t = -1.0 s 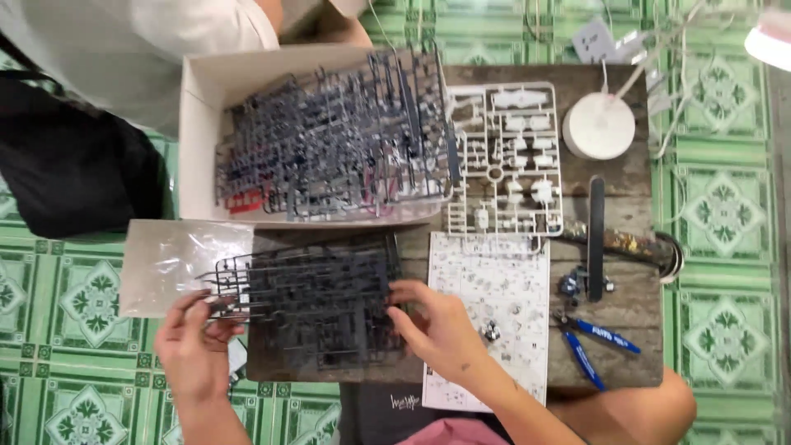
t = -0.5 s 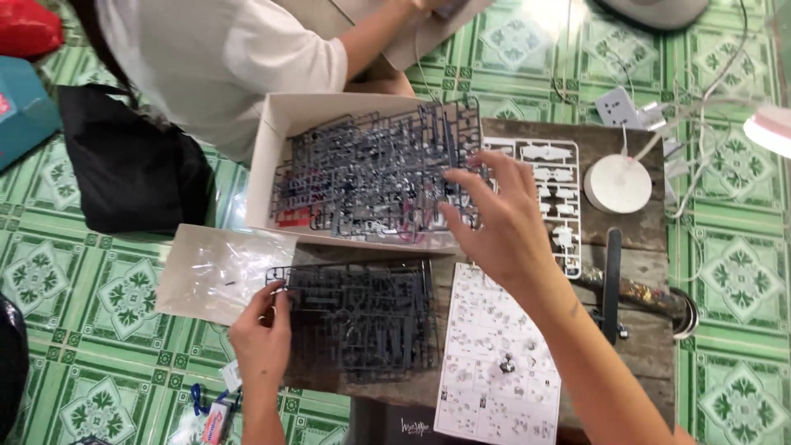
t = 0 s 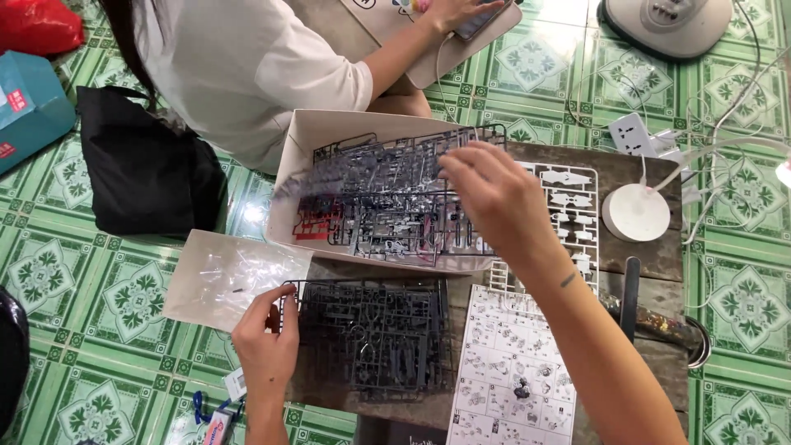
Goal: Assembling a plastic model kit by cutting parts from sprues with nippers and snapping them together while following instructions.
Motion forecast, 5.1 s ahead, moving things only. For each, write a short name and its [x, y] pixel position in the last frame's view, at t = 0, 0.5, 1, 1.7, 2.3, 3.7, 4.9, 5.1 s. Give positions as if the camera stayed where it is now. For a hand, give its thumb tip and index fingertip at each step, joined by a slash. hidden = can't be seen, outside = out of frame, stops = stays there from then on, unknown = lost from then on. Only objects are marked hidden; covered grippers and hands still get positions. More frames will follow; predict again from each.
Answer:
dark blue sprue: hidden hidden [409, 212] [478, 364] [551, 437] outside outside [441, 422]
large gray sprue: [389, 167] [398, 123] [448, 139] [412, 192] [392, 190] stops
left hand: [290, 299]/[294, 290] [315, 203]/[322, 193] [340, 207]/[344, 190] [399, 387]/[396, 340] outside/[506, 409] outside/[469, 437] outside/[434, 429] [395, 432]/[400, 405]
right hand: [450, 171]/[446, 165] [519, 150]/[518, 144] [575, 164]/[572, 163] [507, 246]/[503, 246] outside/[575, 427] outside outside [535, 437]/[534, 422]

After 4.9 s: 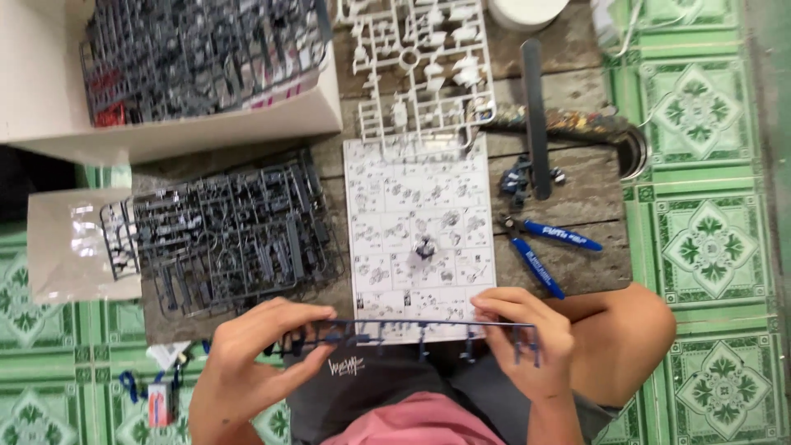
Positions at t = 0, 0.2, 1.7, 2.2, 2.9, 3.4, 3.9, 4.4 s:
dark blue sprue: [402, 331] [359, 309] [233, 220] stops
small white and navy model piece: [425, 248] [425, 248] [427, 232] [425, 236] [438, 304] [436, 331] [433, 353] [417, 380]
navy model body assembly: [514, 180] [514, 180] [514, 180] [518, 182] [471, 295] [476, 314] [484, 344] [480, 358]
paint-speckled tube: [555, 122] [555, 122] [556, 88] [558, 95] stops
left hand: [329, 342]/[328, 313] [287, 331]/[284, 300] [429, 266]/[428, 237] [422, 260]/[416, 216] [427, 311]/[431, 303] [427, 337]/[433, 322] [429, 363]/[431, 336] [421, 388]/[417, 356]
right hand: [484, 318]/[475, 304] [459, 288]/[453, 272] [584, 102]/[577, 70] [518, 195]/[511, 161] [493, 320]/[474, 277] [499, 345]/[479, 296] [483, 394]/[492, 330] [485, 409]/[486, 350]

